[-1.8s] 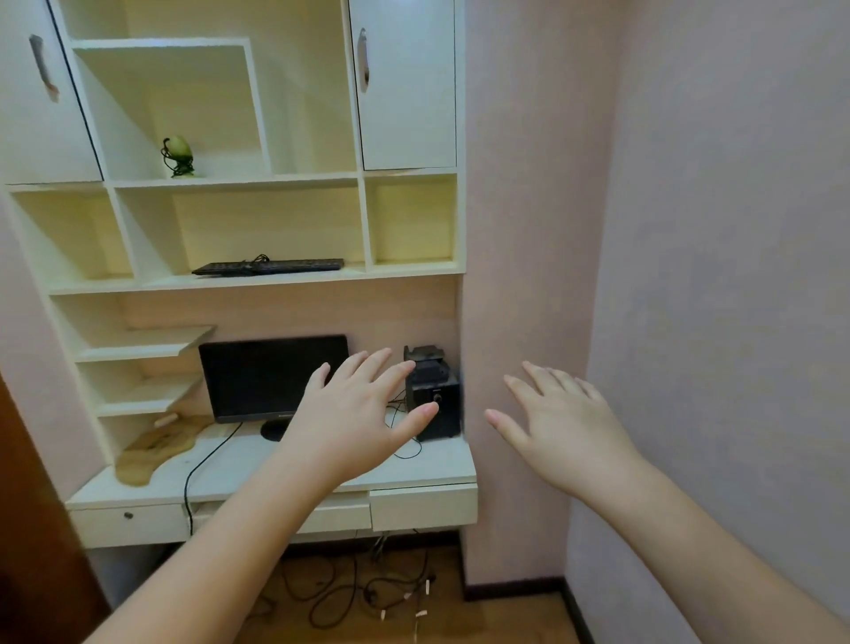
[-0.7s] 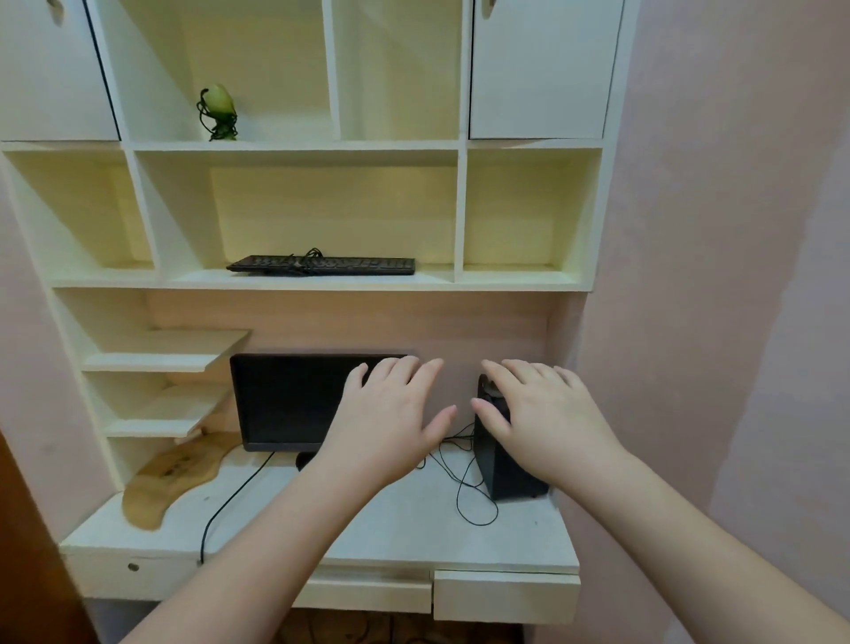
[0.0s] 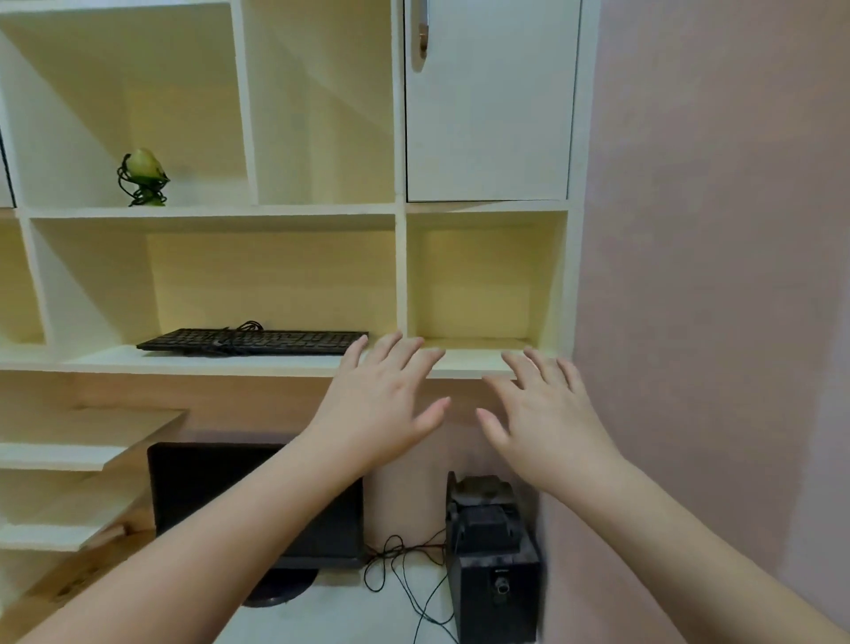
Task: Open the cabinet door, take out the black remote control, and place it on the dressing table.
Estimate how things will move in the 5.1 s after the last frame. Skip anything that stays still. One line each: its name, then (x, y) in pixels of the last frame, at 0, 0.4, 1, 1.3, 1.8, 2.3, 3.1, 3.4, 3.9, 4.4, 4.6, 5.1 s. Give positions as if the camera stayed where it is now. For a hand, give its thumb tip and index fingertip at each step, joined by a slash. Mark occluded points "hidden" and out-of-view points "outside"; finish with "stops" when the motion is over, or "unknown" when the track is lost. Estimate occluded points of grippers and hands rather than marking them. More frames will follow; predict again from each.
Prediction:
cream cabinet door with metal handle: (490, 82) (490, 82) (490, 82) (490, 82) (490, 82) (465, 37) (468, 15) (462, 14) outside outside outside outside
left hand: (452, 393)/(440, 344) (444, 334)/(435, 310) (392, 239)/(394, 208) (396, 209)/(396, 176) (409, 176)/(409, 137) (401, 147)/(397, 109) (436, 164)/(430, 163) (435, 165)/(432, 160) (463, 154)/(454, 120) (526, 141)/(537, 94) (571, 134)/(590, 85) (548, 178)/(554, 152)
right hand: (474, 401)/(482, 367) (458, 345)/(466, 323) (412, 227)/(422, 193) (420, 186)/(425, 146) (433, 95)/(431, 34) (405, 34)/outside (393, 65)/(440, 5) (403, 106)/(446, 1) (428, 75)/outside (517, 34)/outside (589, 15)/outside (667, 72)/(662, 46)

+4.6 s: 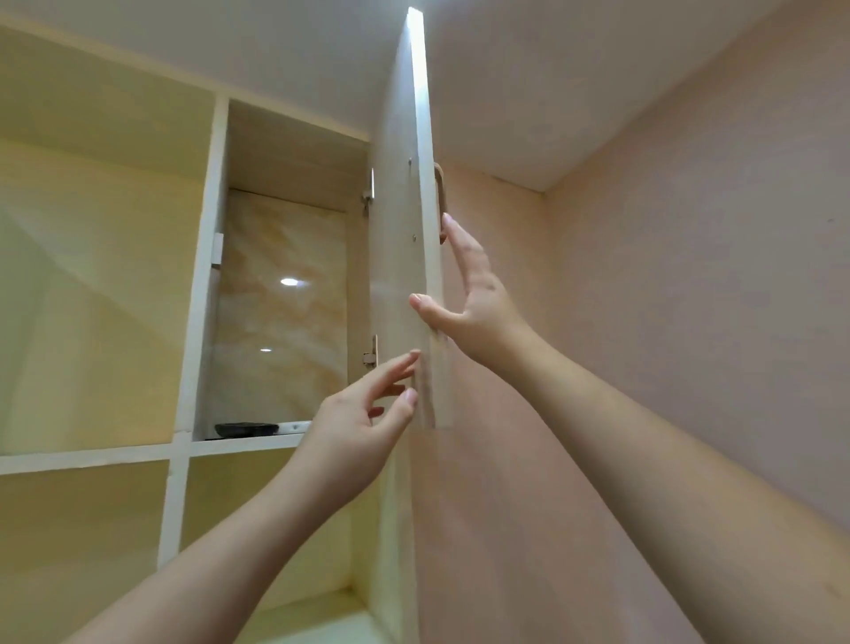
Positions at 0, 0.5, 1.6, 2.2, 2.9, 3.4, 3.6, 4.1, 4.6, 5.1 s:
cream cabinet door with metal handle: (404, 226) (438, 248) (436, 296) stops
black remote control: (246, 429) (246, 429) (246, 429) (246, 429) (237, 429) (256, 429) (243, 429) (272, 428) (281, 424) (291, 420)
left hand: (412, 390)/(423, 347) (384, 420)/(384, 390) (247, 488)/(250, 431) (227, 495)/(237, 431) (221, 462)/(230, 418) (228, 448)/(237, 411) (231, 447)/(242, 413) (251, 448)/(254, 402) (254, 436)/(256, 389) (256, 389)/(250, 410)
right hand: (415, 292)/(448, 213) (477, 339)/(464, 316) (302, 451)/(295, 413) (283, 422)/(271, 405) (270, 420)/(254, 434) (272, 401)/(264, 412) (241, 424)/(263, 420) (306, 420)/(309, 419) (304, 428)/(316, 429) (313, 426)/(327, 405)

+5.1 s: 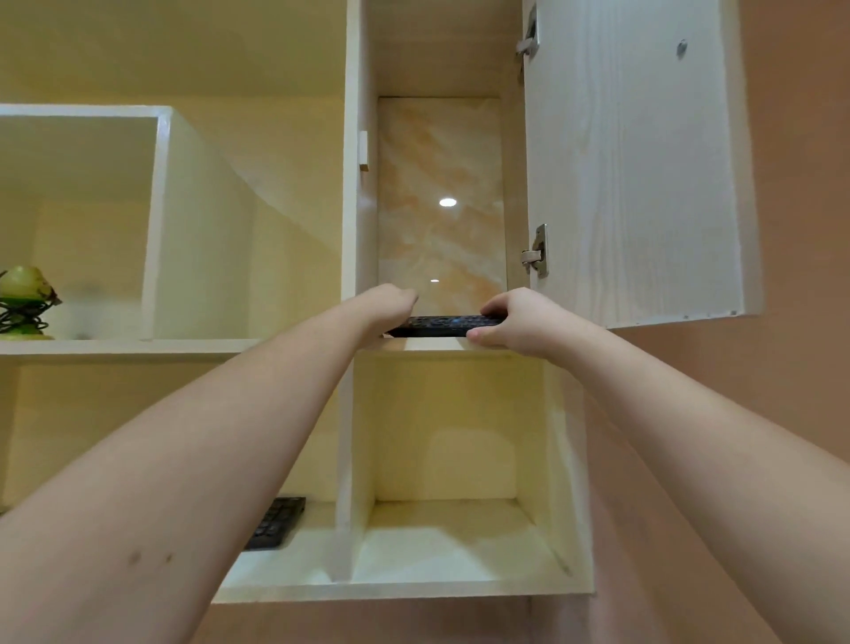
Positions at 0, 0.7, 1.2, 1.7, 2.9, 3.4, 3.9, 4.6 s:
black remote control: (445, 325) (450, 308) (444, 374) (486, 488) hidden hidden hidden hidden
left hand: (409, 292)/(406, 315) (387, 246)/(401, 264) (349, 313)/(378, 354) (402, 512)/(427, 473) unknown
right hand: (466, 330)/(482, 312) (474, 331)/(485, 303) (467, 401)/(476, 364) (510, 513)/(533, 471) unknown

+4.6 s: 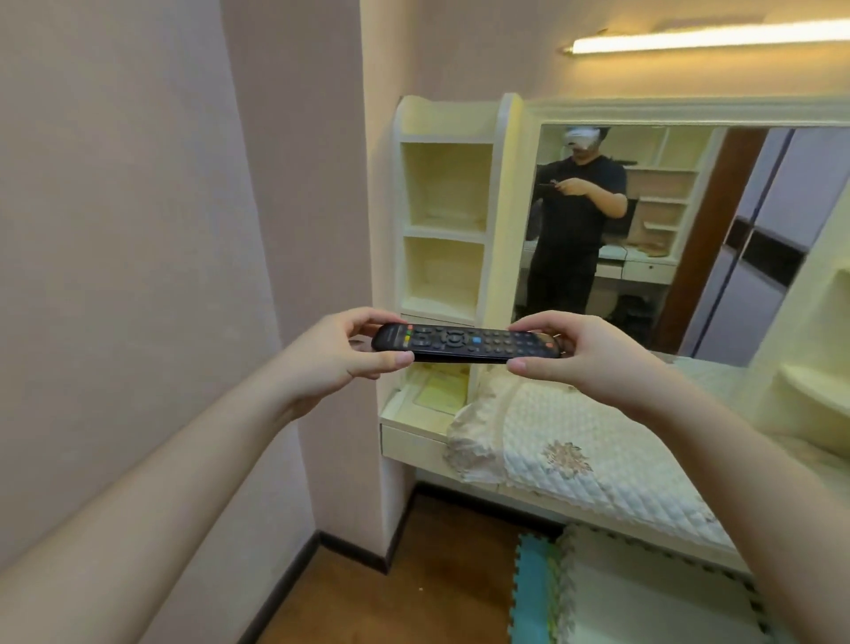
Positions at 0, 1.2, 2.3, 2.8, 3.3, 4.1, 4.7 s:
black remote control: (466, 343) (503, 337) (566, 367) (549, 375) (546, 393) stops
left hand: (409, 360)/(408, 325) (468, 340)/(470, 320) (542, 368)/(542, 351) (528, 375)/(528, 360) (525, 388)/(524, 380) (510, 373)/(511, 388) (512, 372)/(511, 383)
right hand: (504, 359)/(505, 325) (522, 351)/(531, 332) (585, 376)/(591, 361) (564, 381)/(575, 372) (561, 398)/(570, 389) (581, 396)/(576, 396) (582, 400)/(578, 400)

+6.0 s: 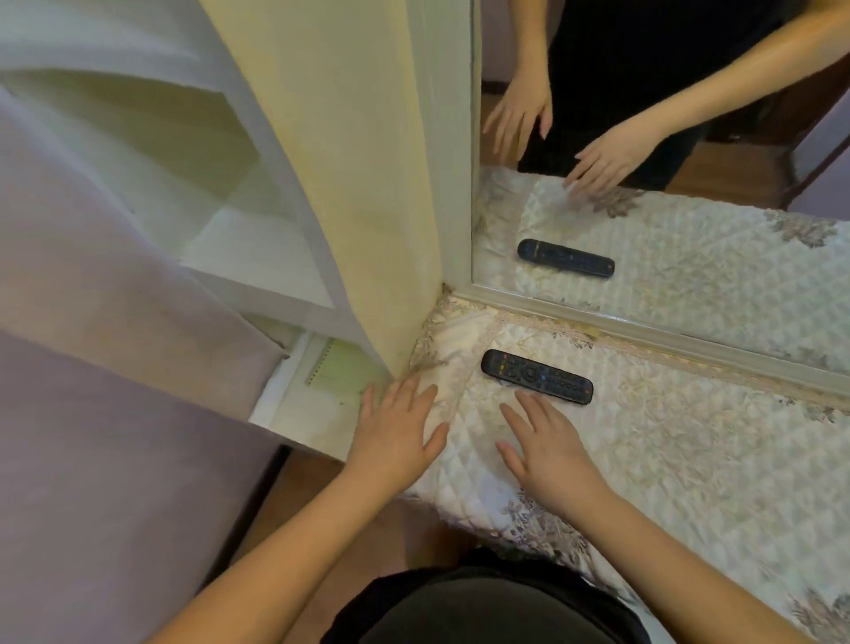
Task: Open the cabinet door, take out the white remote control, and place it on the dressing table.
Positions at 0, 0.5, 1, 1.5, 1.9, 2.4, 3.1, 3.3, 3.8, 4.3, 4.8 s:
left hand: (444, 423)/(431, 390) (279, 553)/(270, 501) outside outside outside unknown
right hand: (501, 429)/(513, 429) (321, 524)/(337, 484) outside outside outside unknown

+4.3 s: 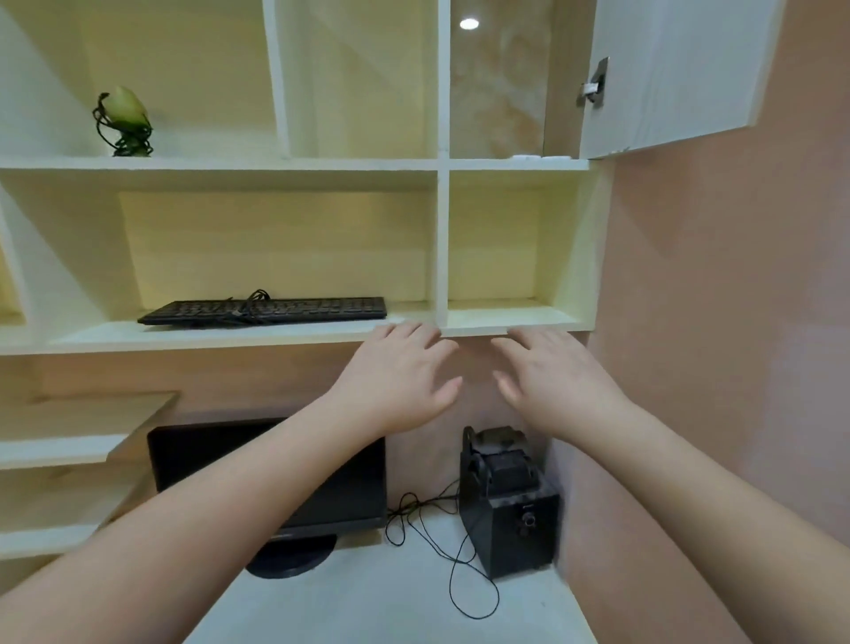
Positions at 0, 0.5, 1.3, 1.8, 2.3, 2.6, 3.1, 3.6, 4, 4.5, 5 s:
white remote control with orange face: (525, 157) (525, 157) (525, 157) (525, 157) (511, 161) (508, 160) (497, 162) (514, 155) (524, 139) (550, 140) (556, 206)
left hand: (463, 374)/(457, 336) (496, 261)/(493, 241) (519, 143)/(517, 129) (511, 88)/(515, 110) (496, 108)/(490, 131) (492, 123)/(487, 143) (491, 140)/(491, 156) (487, 123)/(486, 149) (482, 107)/(493, 134) (505, 114)/(512, 128) (521, 209)/(521, 188)
right hand: (493, 366)/(493, 332) (510, 265)/(508, 237) (554, 147)/(535, 134) (535, 142)/(515, 128) (531, 149)/(523, 164) (526, 149)/(512, 160) (501, 154)/(516, 155) (522, 149)/(532, 140) (530, 142)/(538, 121) (558, 161)/(569, 121) (571, 238)/(565, 206)

